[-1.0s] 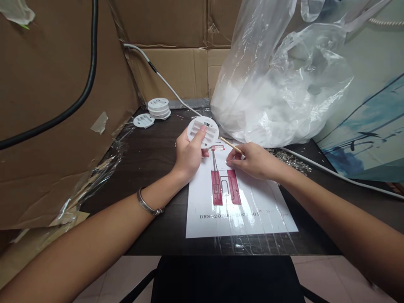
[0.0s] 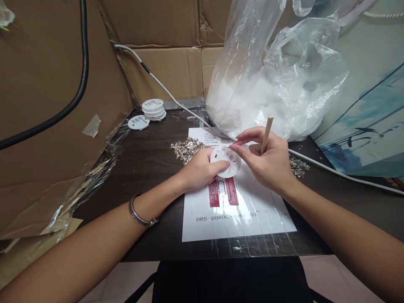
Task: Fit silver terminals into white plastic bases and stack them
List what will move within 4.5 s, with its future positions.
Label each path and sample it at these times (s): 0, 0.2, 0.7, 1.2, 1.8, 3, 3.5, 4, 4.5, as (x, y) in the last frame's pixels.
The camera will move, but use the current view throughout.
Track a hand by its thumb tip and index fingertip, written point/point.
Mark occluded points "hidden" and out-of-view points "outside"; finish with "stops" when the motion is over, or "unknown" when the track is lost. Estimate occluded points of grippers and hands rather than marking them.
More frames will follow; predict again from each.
thin wooden stick: (266, 138) (263, 144) (257, 145) (248, 147) (244, 148) (254, 141) (255, 139) (255, 148) (263, 133)
left hand: (230, 164)/(224, 170) (230, 164)/(222, 172) (230, 165)/(222, 173) (231, 164)/(224, 174) (231, 164)/(224, 174) (232, 166)/(224, 173) (233, 168)/(226, 174) (234, 167)/(227, 172) (233, 165)/(232, 166)
right hand: (232, 146)/(237, 140) (233, 148)/(238, 141) (231, 150)/(233, 145) (233, 148)/(230, 151) (235, 149)/(232, 151) (230, 151)/(233, 151) (225, 153)/(234, 156) (230, 151)/(231, 153) (248, 133)/(238, 146)

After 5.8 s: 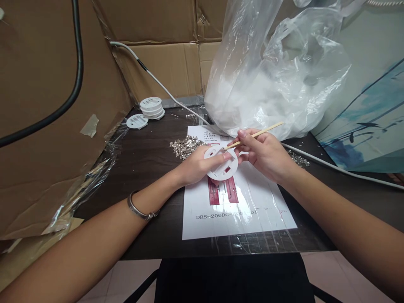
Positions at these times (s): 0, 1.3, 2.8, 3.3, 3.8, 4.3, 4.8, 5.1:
round white plastic base: (221, 162) (220, 164) (220, 157) (221, 158) (221, 156) (220, 154) stops
thin wooden stick: (254, 136) (255, 135) (262, 137) (263, 134) (257, 139) (262, 133) (259, 132) (255, 134)
small silver terminal: (223, 150) hidden (234, 145) (235, 145) (231, 144) (235, 141) (234, 144) (232, 146)
left hand: (234, 156)/(233, 164) (233, 150)/(233, 165) (232, 148)/(227, 163) (231, 151)/(229, 160) (231, 150)/(227, 157) (233, 149)/(229, 156) (236, 150)/(230, 152) (233, 151)/(227, 154)
right hand: (237, 131)/(234, 144) (235, 135)/(233, 148) (237, 147)/(234, 148) (236, 146)/(233, 143) (234, 147)/(236, 149) (235, 144)/(238, 149) (232, 148)/(237, 151) (231, 150)/(237, 155)

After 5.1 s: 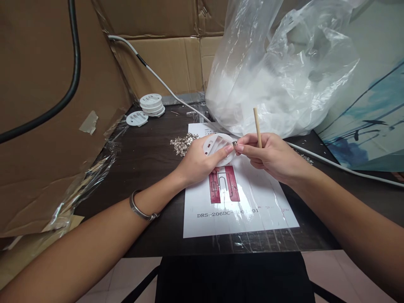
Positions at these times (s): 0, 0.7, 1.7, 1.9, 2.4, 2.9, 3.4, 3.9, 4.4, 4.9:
thin wooden stick: (258, 131) (264, 129) (258, 132) (256, 133) (261, 130) (255, 132) (258, 131) (255, 133) (261, 134) (253, 139)
left hand: (235, 148)/(229, 152) (228, 138)/(229, 152) (233, 148)/(221, 159) (233, 148)/(220, 159) (235, 146)/(224, 159) (235, 148)/(222, 160) (231, 148)/(220, 161) (234, 147)/(221, 161) (226, 136)/(222, 157) (233, 142)/(221, 160)

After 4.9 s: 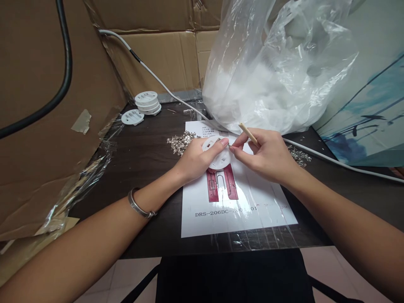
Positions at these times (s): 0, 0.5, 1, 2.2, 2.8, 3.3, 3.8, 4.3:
thin wooden stick: (251, 136) (248, 136) (262, 128) (253, 132) (252, 133) (254, 134) (253, 131) (265, 126)
right hand: (232, 150)/(238, 153) (232, 151)/(239, 154) (235, 147)/(241, 145) (227, 145)/(227, 144) (228, 145)/(227, 144) (230, 145)/(226, 144) (230, 143)/(227, 144) (255, 110)/(248, 134)

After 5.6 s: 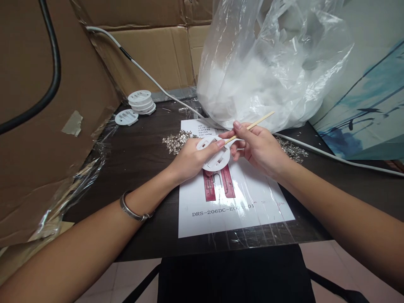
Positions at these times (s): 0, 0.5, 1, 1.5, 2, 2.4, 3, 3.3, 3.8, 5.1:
thin wooden stick: (249, 127) (250, 127) (248, 129) (247, 129) (251, 127) (250, 127) (257, 123) (256, 124) (258, 125) (255, 127)
left hand: (229, 142)/(226, 156) (225, 138)/(224, 155) (227, 141)/(222, 156) (229, 143)/(222, 158) (230, 145)/(224, 156) (229, 143)/(221, 157) (228, 144)/(218, 156) (224, 144)/(220, 156) (224, 145)/(219, 158) (224, 148)/(213, 162)
right hand: (231, 120)/(227, 137) (238, 112)/(228, 135) (230, 120)/(227, 139) (230, 122)/(228, 140) (231, 122)/(231, 142) (234, 118)/(230, 141) (235, 119)/(234, 141) (237, 115)/(232, 136) (234, 119)/(228, 140) (229, 127)/(225, 145)

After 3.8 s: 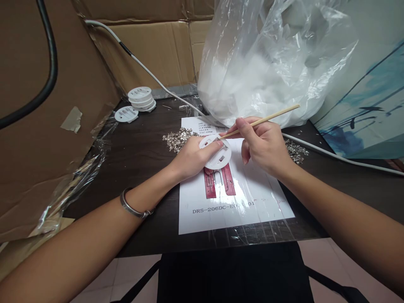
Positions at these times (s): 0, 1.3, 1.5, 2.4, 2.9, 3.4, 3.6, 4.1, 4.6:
thin wooden stick: (259, 122) (256, 125) (256, 125) (258, 125) (252, 128) (257, 125) (257, 127) (253, 132) (256, 128)
left hand: (225, 142)/(219, 156) (224, 146)/(214, 159) (225, 146)/(215, 159) (225, 146)/(213, 159) (224, 144)/(211, 157) (221, 140)/(212, 155) (222, 141)/(211, 155) (221, 142)/(210, 154) (222, 142)/(214, 154)
right hand: (235, 116)/(229, 137) (230, 124)/(225, 143) (232, 123)/(226, 144) (230, 126)/(226, 144) (223, 132)/(221, 146) (232, 126)/(225, 144) (231, 126)/(223, 141) (225, 134)/(216, 137) (228, 128)/(219, 137)

